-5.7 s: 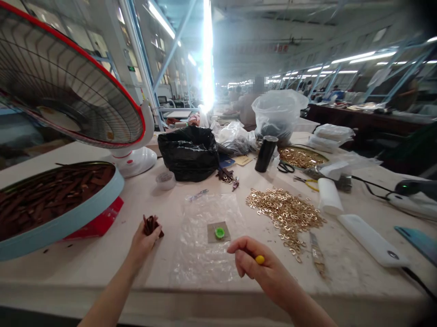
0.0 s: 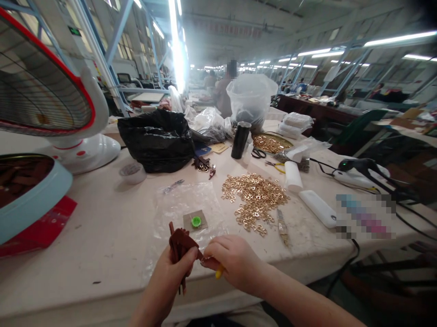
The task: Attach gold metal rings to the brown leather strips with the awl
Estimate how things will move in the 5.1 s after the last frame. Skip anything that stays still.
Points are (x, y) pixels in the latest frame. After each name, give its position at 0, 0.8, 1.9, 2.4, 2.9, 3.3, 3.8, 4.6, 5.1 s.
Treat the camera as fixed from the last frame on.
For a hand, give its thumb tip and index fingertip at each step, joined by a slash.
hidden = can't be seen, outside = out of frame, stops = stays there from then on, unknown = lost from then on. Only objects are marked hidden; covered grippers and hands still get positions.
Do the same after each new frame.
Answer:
yellow-handled awl: (219, 272) (221, 253) (218, 255) (218, 262) (223, 261) (219, 255) (218, 249) (218, 242) (216, 244)
bunch of brown leather strips: (180, 254) (172, 252) (178, 254) (173, 258) (181, 263) (184, 260) (185, 259) (183, 257) (181, 255)
brown leather strip: (186, 241) (182, 248) (178, 248) (173, 239) (185, 243) (196, 234) (203, 235) (210, 229) (206, 230)
gold metal ring: (204, 259) (200, 249) (199, 245) (195, 250) (201, 258) hidden hidden hidden hidden
left hand: (199, 246)/(194, 246) (195, 244)/(191, 248) (198, 243)/(192, 255) (193, 244)/(186, 258) (199, 250)/(194, 266) (202, 258)/(199, 264) (203, 254)/(200, 250) (204, 254)/(199, 248) (200, 248)/(194, 252)
right hand: (204, 261)/(207, 262) (201, 250)/(204, 260) (204, 249)/(201, 255) (201, 259)/(198, 257) (201, 263)/(200, 261) (202, 256)/(204, 254) (199, 249)/(205, 250) (201, 240)/(202, 247) (197, 242)/(194, 244)

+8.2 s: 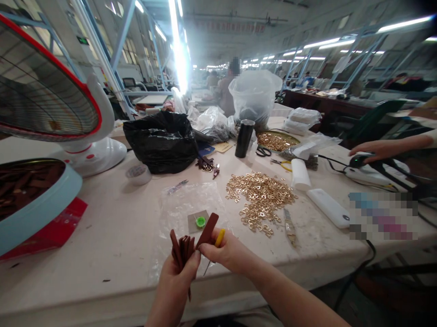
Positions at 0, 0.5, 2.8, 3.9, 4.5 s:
yellow-handled awl: (218, 242) (218, 244) (243, 233) (224, 249) (220, 253)
bunch of brown leather strips: (183, 252) (118, 250) (166, 250) (175, 249) (180, 253)
brown leather strip: (208, 231) (140, 238) stops
brown leather strip: hidden hidden (180, 241) (183, 239) (191, 245)
gold metal ring: hidden hidden (227, 228) (204, 246) (205, 244)
left hand: (205, 249)/(198, 246) (136, 247)/(130, 250) (189, 243)/(183, 243) (195, 237)/(190, 242) (200, 241)/(197, 242)
right hand: (196, 250)/(196, 252) (196, 245)/(199, 249) (230, 227)/(233, 228) (204, 248)/(211, 255) (206, 248)/(207, 256)

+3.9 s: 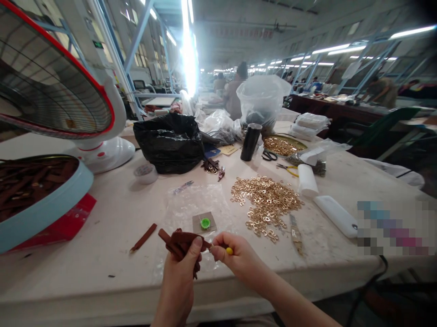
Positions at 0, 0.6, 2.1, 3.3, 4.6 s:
yellow-handled awl: (229, 251) (226, 255) (228, 257) (228, 240) (239, 218)
bunch of brown leather strips: (181, 248) (187, 252) (188, 254) (196, 251) (186, 244)
brown leather strip: (189, 239) (198, 245) (206, 236) (216, 231) (204, 222)
gold metal ring: (210, 247) (211, 244) hidden hidden (201, 240)
left hand: (201, 237)/(196, 242) (206, 242)/(203, 242) (209, 247)/(205, 246) (212, 250)/(208, 251) (203, 239)/(200, 250)
right hand: (210, 249)/(217, 257) (211, 249)/(213, 257) (212, 252)/(214, 258) (209, 239)/(212, 248) (236, 204)/(228, 220)

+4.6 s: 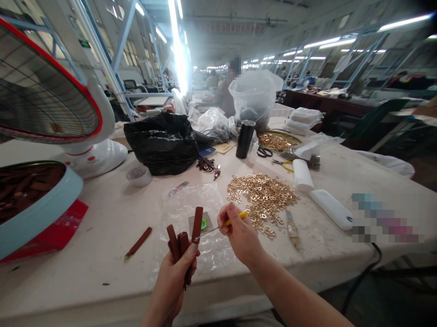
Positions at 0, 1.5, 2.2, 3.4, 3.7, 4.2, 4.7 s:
yellow-handled awl: (234, 219) (215, 247) (215, 247) (265, 224) (247, 223) (250, 219) (238, 242)
bunch of brown leather strips: (180, 248) (181, 253) (113, 256) (178, 254) (178, 255) (180, 256) (197, 256)
brown leather strip: (197, 224) (202, 237) (133, 244) stops
brown leather strip: hidden hidden hidden (185, 239) (182, 246) (181, 252) (192, 241)
gold metal ring: (195, 243) hidden (130, 263) stops
left hand: (198, 242)/(196, 252) (199, 255)/(195, 252) (127, 254)/(120, 259) (198, 244)/(196, 245) (197, 247)/(195, 242) (203, 249)/(198, 245) (213, 240)/(208, 243)
right hand: (229, 204)/(222, 221) (196, 260)/(193, 260) (198, 244)/(199, 250) (247, 217)/(241, 225) (249, 222)/(244, 221) (248, 218)/(247, 219) (218, 246)/(224, 245)

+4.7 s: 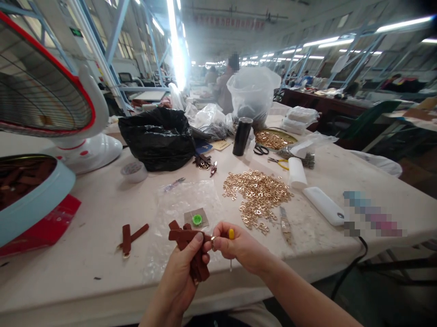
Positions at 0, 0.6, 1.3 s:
yellow-handled awl: (231, 236) (225, 250) (219, 251)
bunch of brown leather strips: (191, 251) (176, 248) (179, 250)
brown leather strip: (186, 236) (183, 252) (181, 241)
gold metal ring: (212, 239) (206, 246) (201, 245)
left hand: (207, 234)/(202, 238) (201, 242)/(197, 244) (199, 240)/(196, 252)
right hand: (212, 240)/(218, 240) (207, 246)/(212, 255) (204, 247)/(207, 257)

